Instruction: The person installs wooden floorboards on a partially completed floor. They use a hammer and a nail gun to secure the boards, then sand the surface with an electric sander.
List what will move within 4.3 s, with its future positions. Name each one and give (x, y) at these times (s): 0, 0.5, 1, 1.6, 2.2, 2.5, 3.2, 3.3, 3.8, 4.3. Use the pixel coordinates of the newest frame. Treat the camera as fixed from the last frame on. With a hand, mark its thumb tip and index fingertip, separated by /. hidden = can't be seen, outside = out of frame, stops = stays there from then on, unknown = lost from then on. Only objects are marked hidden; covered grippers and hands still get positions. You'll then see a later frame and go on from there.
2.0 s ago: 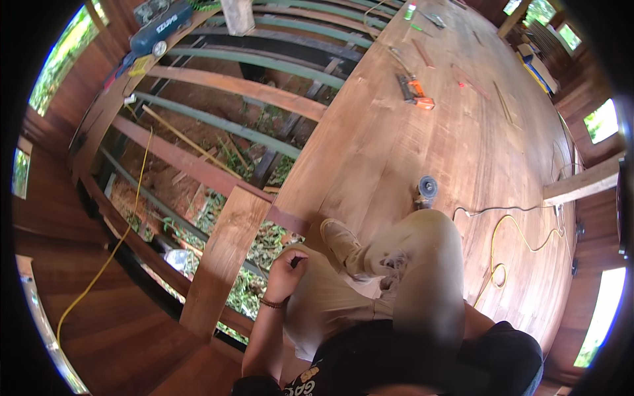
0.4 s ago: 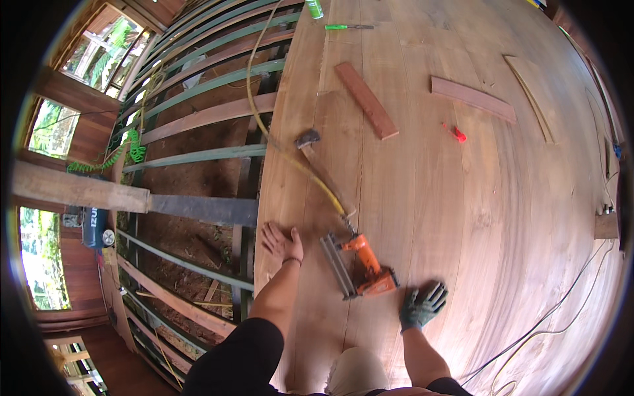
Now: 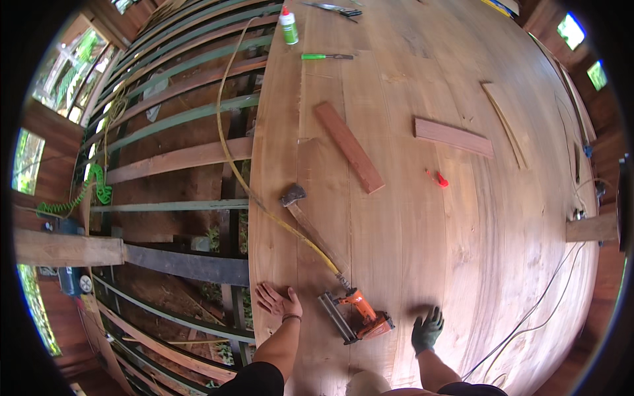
green-handled chisel: (326, 56) (326, 56) (326, 56) (326, 56) (326, 56) (326, 56) (327, 56) (332, 60) (399, 161) (406, 227)
left hand: (290, 287)/(262, 281) (292, 287)/(262, 279) (287, 148)/(265, 141) stops
right hand: (419, 316)/(434, 304) (407, 213)/(429, 217) (412, 212)/(433, 216) (310, 161)/(309, 148) (295, 141)/(298, 128) (304, 133)/(303, 126) (329, 59)/(330, 55) (330, 60)/(333, 58) (393, 167)/(398, 153) (405, 230)/(412, 219)

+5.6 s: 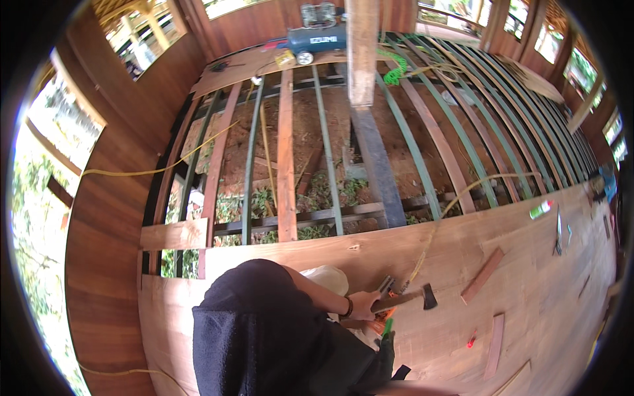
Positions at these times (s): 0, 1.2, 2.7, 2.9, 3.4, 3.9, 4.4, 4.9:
green-handled chisel: (387, 332) (297, 351) (133, 229) (135, 234) (148, 253) (153, 252) (157, 253) (152, 253)
wooden-handled hatchet: (404, 299) (338, 374) (166, 218) (172, 223) (201, 242) (198, 250) stops
left hand: (374, 317)/(379, 301) (208, 290)/(209, 290) (142, 233)/(147, 229) (148, 232)/(152, 229) (163, 255)/(165, 252) (168, 253)/(171, 250) (172, 254)/(174, 253) (168, 258)/(170, 255)
right hand: (386, 340)/(386, 335) (311, 359)/(320, 355) (154, 234)/(157, 230) (159, 238)/(162, 237) (189, 255)/(195, 250) (185, 257)/(190, 255) stops

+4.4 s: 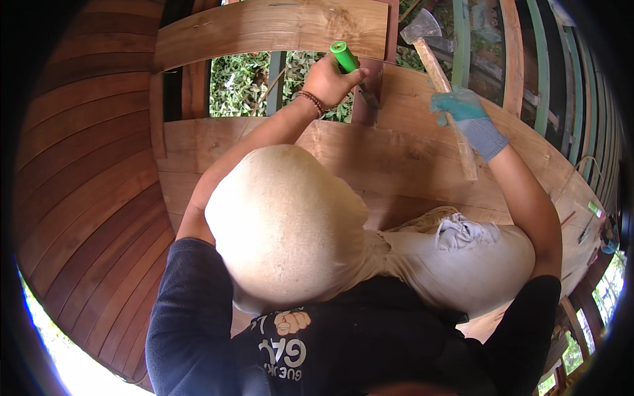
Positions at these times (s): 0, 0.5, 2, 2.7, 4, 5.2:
green-handled chisel: (356, 73) (363, 79) (387, 117) (384, 126) (361, 106) (349, 111)
wooden-handled hatchet: (441, 87) (441, 81) (451, 124) (444, 131) (464, 101) (431, 105)
left hand: (366, 72)/(355, 68) (370, 88)/(373, 79) (387, 132)/(397, 114) (384, 135)/(392, 123) (363, 118)/(370, 105) (353, 124)/(359, 112)
right hand: (435, 100)/(432, 98) (435, 94)/(433, 93) (452, 146)/(449, 123) (466, 150)/(462, 132) (451, 121)/(451, 105) (446, 128)/(444, 106)

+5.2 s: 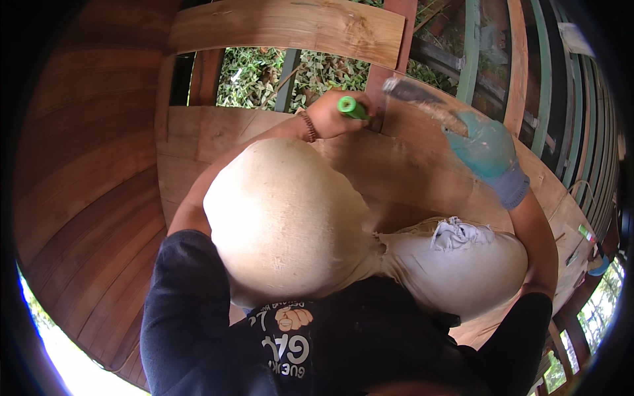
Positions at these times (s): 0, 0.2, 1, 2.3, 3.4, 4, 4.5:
green-handled chisel: (361, 113) (303, 100) (340, 112) (343, 101) (334, 108) (278, 117) (195, 187)
wooden-handled hatchet: (441, 115) (465, 105) (455, 95) (447, 92) (444, 98) (449, 143) hidden
left hand: (363, 127)/(369, 116) (313, 112)/(318, 102) (339, 119)/(338, 110) (339, 113)/(339, 103) (338, 119)/(338, 111) (264, 93)/(267, 105) (188, 161)/(178, 171)
right hand: (453, 138)/(453, 117) (472, 124)/(477, 111) (462, 119)/(468, 103) (442, 100)/(443, 104) (443, 112)/(443, 108) (450, 155)/(449, 157) (447, 192)/(446, 193)

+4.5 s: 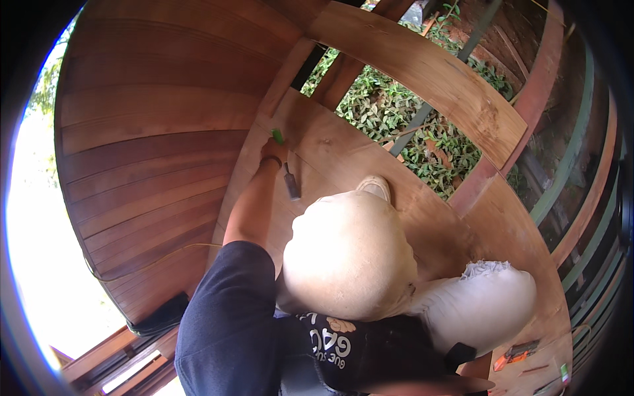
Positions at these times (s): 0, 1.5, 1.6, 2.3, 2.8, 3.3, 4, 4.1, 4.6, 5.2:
wooden-handled hatchet: hidden (504, 213) (505, 152) (368, 11) (351, 9) (335, 8) (323, 6) (324, 5) outside (529, 226)
short wide wooden floorboard: (431, 71) (431, 71) (431, 71) (431, 71) (431, 71) (417, 80) (412, 85) stops
left hand: (290, 139)/(274, 143) (322, 98)/(313, 88) (319, 96)/(308, 86) (319, 94)/(304, 81) (319, 92)/(303, 77) (318, 92)/(301, 76) (318, 92)/(300, 76) (318, 92)/(301, 76) (319, 91)/(302, 77) (331, 81)/(320, 70)
right hand: (485, 281)/(484, 281) (508, 218)/(519, 216) (511, 178)/(521, 173) (405, 23)/(404, 16) (393, 21)/(395, 17) (372, 14)/(376, 14) (356, 19)/(366, 18) (356, 20)/(365, 17) (372, 22)/(379, 15) (516, 242)/(526, 239)

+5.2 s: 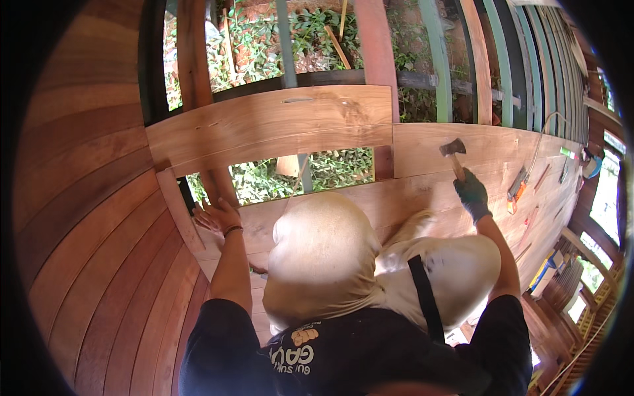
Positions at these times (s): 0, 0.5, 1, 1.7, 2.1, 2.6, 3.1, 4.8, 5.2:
wooden-handled hatchet: (459, 168) (445, 215) (455, 198) (450, 194) (446, 205) stops
short wide wooden floorboard: (277, 126) (277, 126) (277, 126) (271, 123) (267, 126) (269, 130) (267, 115) (274, 123) (288, 116)
left hand: (218, 198)/(202, 198) (275, 176)/(263, 173) (270, 217)/(258, 220) (218, 98)/(202, 94) (185, 114)/(181, 124) (180, 110)/(178, 128) (174, 108)/(163, 109) (286, 86)/(261, 90) (307, 82)/(294, 63)
right hand: (456, 181)/(461, 168) (441, 221)/(448, 223) (450, 207)/(451, 210) (442, 208)/(449, 203) (327, 101)/(328, 83) (306, 105)/(328, 101) (296, 80)/(320, 84) (330, 69)/(339, 82) (429, 130)/(434, 124)

